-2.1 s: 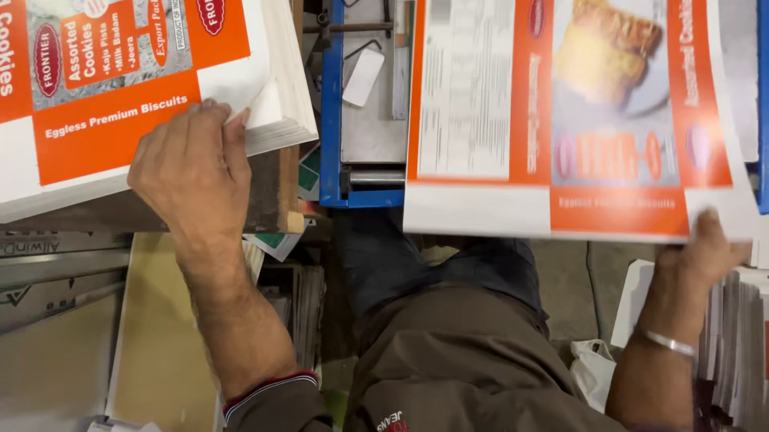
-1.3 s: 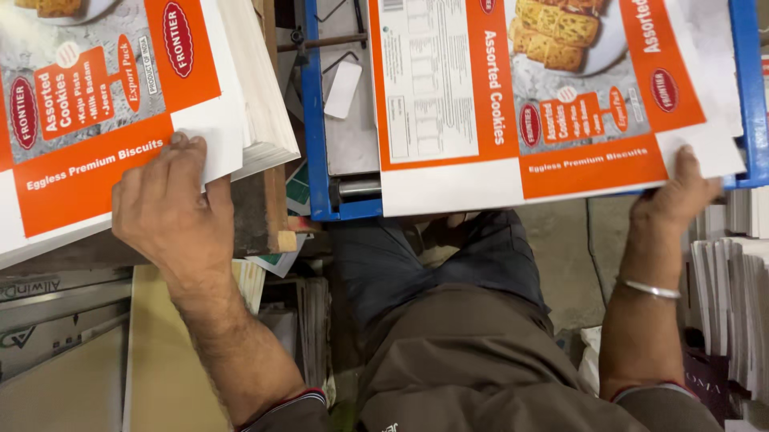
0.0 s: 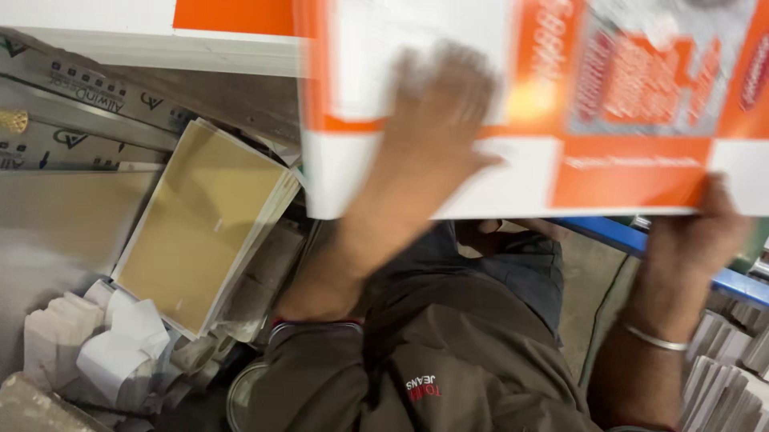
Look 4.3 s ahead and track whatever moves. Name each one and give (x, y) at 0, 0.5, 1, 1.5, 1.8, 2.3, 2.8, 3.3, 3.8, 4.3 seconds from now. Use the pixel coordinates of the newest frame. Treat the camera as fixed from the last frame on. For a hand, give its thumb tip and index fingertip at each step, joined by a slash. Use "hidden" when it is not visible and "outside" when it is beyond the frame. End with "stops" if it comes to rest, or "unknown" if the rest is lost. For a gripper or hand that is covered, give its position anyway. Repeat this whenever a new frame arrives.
orange and white printed cookie box sheet: (535, 60) (675, 105) (685, 166) (750, 111) (736, 88) outside outside outside hidden hidden
orange and white printed cookie box sheet: (156, 14) outside outside outside outside outside (386, 16) (607, 94) (656, 168) (674, 138)
left hand: (499, 162)/(493, 72) (372, 37)/(358, 0) (360, 56)/(359, 27) (348, 60)/(347, 39) (345, 59)/(347, 37) (327, 71)/(336, 36) (539, 195)/(548, 146) (441, 132)/(426, 61) (359, 59)/(369, 28) (356, 74)/(365, 42)
right hand: (723, 174)/(729, 146) outside (721, 336)/(759, 320) (763, 260)/outside (730, 257)/(718, 255) (693, 264)/(685, 252) (616, 218)/(598, 172) (755, 234)/outside (752, 324)/outside outside

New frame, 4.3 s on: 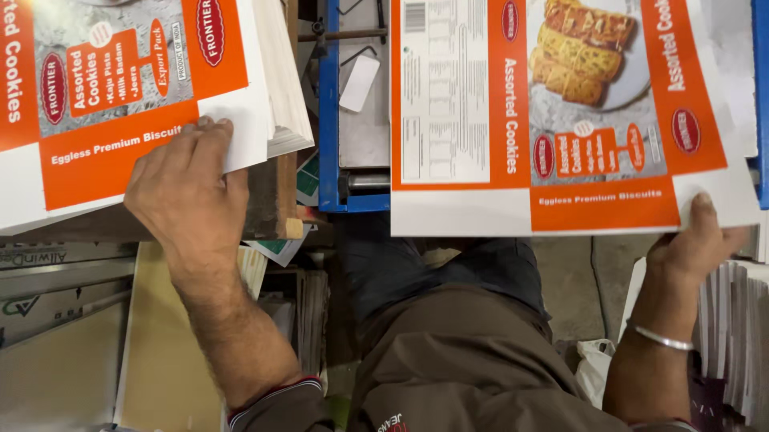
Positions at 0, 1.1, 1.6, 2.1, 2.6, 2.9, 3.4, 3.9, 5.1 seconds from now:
orange and white printed cookie box sheet: (559, 90) (527, 30) (527, 30) hidden hidden hidden hidden hidden hidden
orange and white printed cookie box sheet: (102, 78) (73, 96) (260, 110) (519, 60) (549, 131) (556, 94) (533, 59) (531, 42) hidden
orange and white printed cookie box sheet: hidden hidden outside outside (93, 84) (94, 75) (81, 65) (83, 52) (562, 68)
left hand: (229, 160)/(221, 133) (172, 164)/(163, 128) (453, 218)/(444, 171) (272, 162)/(229, 114) (211, 151)/(209, 125) (219, 163)/(211, 135) (228, 175)/(211, 134) (165, 150)/(156, 130) (222, 152)/(207, 112)
right hand: (699, 197)/(724, 173) (608, 176)/(598, 165) (485, 189)/(464, 158) (667, 157)/(690, 129) (681, 236)/(703, 213) (682, 193)/(703, 169) (635, 150)/(633, 150) (599, 179)/(591, 168) (689, 160)/(718, 136)

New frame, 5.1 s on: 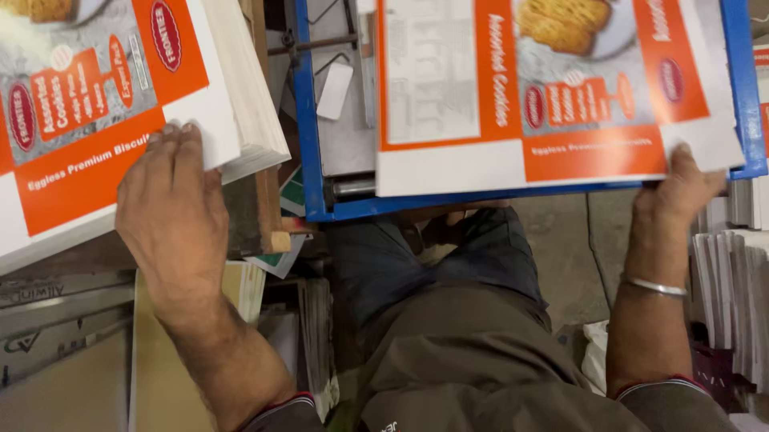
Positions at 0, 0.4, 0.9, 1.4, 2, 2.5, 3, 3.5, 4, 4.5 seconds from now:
orange and white printed cookie box sheet: (541, 66) (525, 117) (529, 65) (508, 40) (508, 40) (508, 40) hidden hidden hidden hidden
orange and white printed cookie box sheet: (84, 96) (89, 100) (84, 101) (75, 108) (79, 122) (403, 86) (553, 66) (538, 90) (517, 55) (513, 39)
orange and white printed cookie box sheet: hidden hidden hidden hidden hidden (30, 130) (62, 121) (82, 100) (75, 92) (35, 111)
left hand: (210, 174)/(191, 136) (195, 170)/(192, 144) (206, 176)/(199, 153) (199, 194)/(185, 153) (225, 165)/(211, 131) (371, 224)/(337, 172) (218, 167)/(201, 136) (213, 175)/(202, 155) (224, 184)/(207, 155) (120, 176)/(111, 140)
right hand: (677, 145)/(704, 119) (674, 213)/(695, 185) (671, 137)/(686, 119) (617, 164)/(608, 156) (534, 169)/(515, 147) (604, 121)/(610, 89) (688, 163)/(713, 144) (672, 180)/(694, 154) (645, 134)/(645, 125) (606, 160)/(597, 152)

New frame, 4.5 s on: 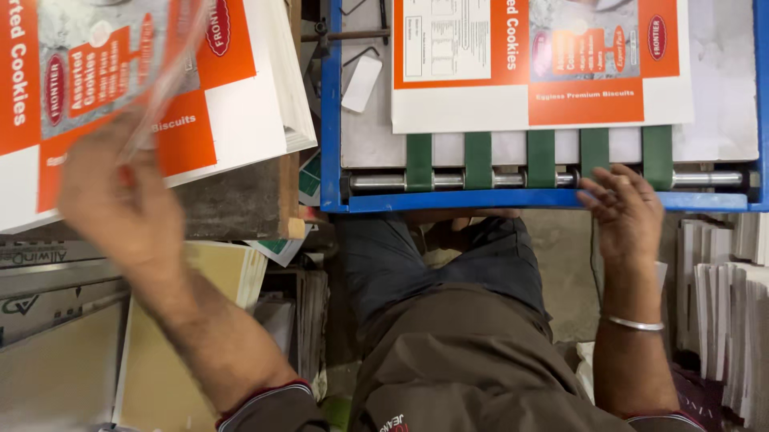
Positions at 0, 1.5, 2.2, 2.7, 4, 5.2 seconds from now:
orange and white printed cookie box sheet: (72, 78) (560, 94) (549, 71) (529, 55) hidden hidden
orange and white printed cookie box sheet: (228, 108) (109, 78) (107, 58) (98, 46) (542, 68) (542, 66)
orange and white printed cookie box sheet: hidden hidden hidden (243, 104) (243, 104) (103, 51)
left hand: (151, 149)/(146, 112) (226, 150)/(222, 121) (229, 153)/(227, 132) (178, 158)/(163, 128) (236, 148)/(219, 114) (242, 164)/(227, 131)
right hand: (624, 176)/(615, 167) (703, 208)/(722, 178) (698, 149)/(722, 126) (639, 180)/(641, 170) (669, 152)/(699, 130) (646, 158)/(640, 156)

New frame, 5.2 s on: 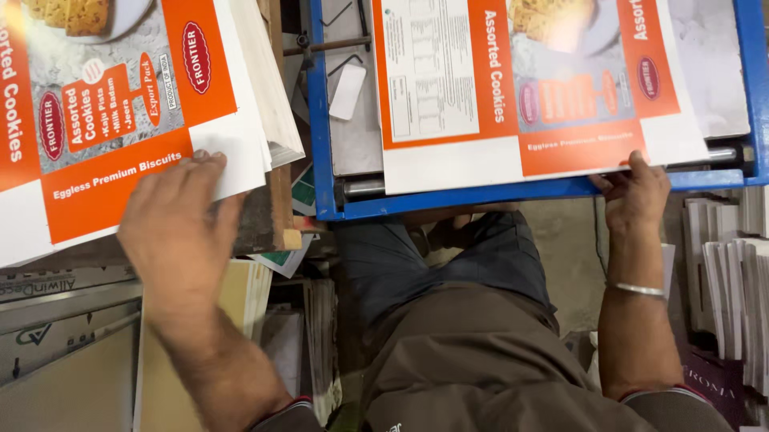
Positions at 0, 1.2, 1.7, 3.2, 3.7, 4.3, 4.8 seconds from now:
orange and white printed cookie box sheet: (529, 66) (615, 18) hidden hidden hidden hidden hidden
orange and white printed cookie box sheet: (90, 102) (324, 122) (551, 65) (520, 44) (520, 44) (520, 44) hidden
orange and white printed cookie box sheet: hidden (39, 132) (87, 111) (65, 96) (150, 123) (450, 86) (537, 85)
orange and white printed cookie box sheet: hidden hidden hidden (224, 130) (224, 130) (224, 130) (88, 101)
left hand: (235, 195)/(217, 165) (390, 245)/(364, 198) (218, 167)/(218, 149) (153, 200)/(142, 158) (335, 191)/(328, 155) (276, 190)/(238, 148) (215, 162)/(206, 144)
right hand: (640, 151)/(633, 149) (566, 142)/(571, 114) (687, 160)/(714, 131) (616, 173)/(606, 165) (493, 189)/(467, 163) (634, 127)/(652, 97) (688, 194)/(715, 167)

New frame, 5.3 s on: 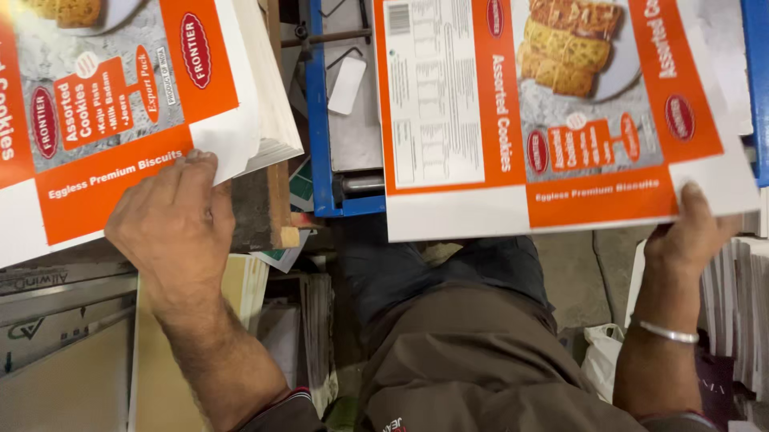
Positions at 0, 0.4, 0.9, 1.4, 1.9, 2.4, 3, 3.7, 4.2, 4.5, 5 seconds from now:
orange and white printed cookie box sheet: (550, 96) (549, 61) (505, 71) (505, 71) hidden hidden hidden hidden hidden hidden hidden
orange and white printed cookie box sheet: (90, 102) (81, 95) (30, 132) (190, 173) (503, 67) (541, 113) (546, 81) (527, 65) (527, 65) (527, 65) hidden
orange and white printed cookie box sheet: hidden hidden hidden outside outside (68, 107) (70, 98) (44, 105) (252, 122) (405, 98) (567, 61)
orange and white printed cookie box sheet: hidden hidden hidden hidden hidden hidden hidden (209, 121) (209, 121) (209, 121) (72, 109)
left hand: (217, 179)/(207, 159) (232, 190)/(214, 158) (151, 184)/(141, 159) (457, 218)/(448, 174) (256, 180)/(226, 143) (218, 161)/(211, 147) (226, 166)/(209, 146) (124, 167)/(121, 156) (452, 205)/(450, 166) (352, 222)/(325, 177) (218, 157)/(209, 141)
right hand: (688, 189)/(713, 159) (652, 145)/(648, 135) (606, 173)/(591, 165) (496, 187)/(476, 155) (668, 131)/(694, 101) (682, 211)/(711, 185) (679, 159)/(700, 136) (598, 175)/(588, 165) (493, 173)/(470, 136) (618, 124)/(629, 93) (698, 163)/(724, 141)

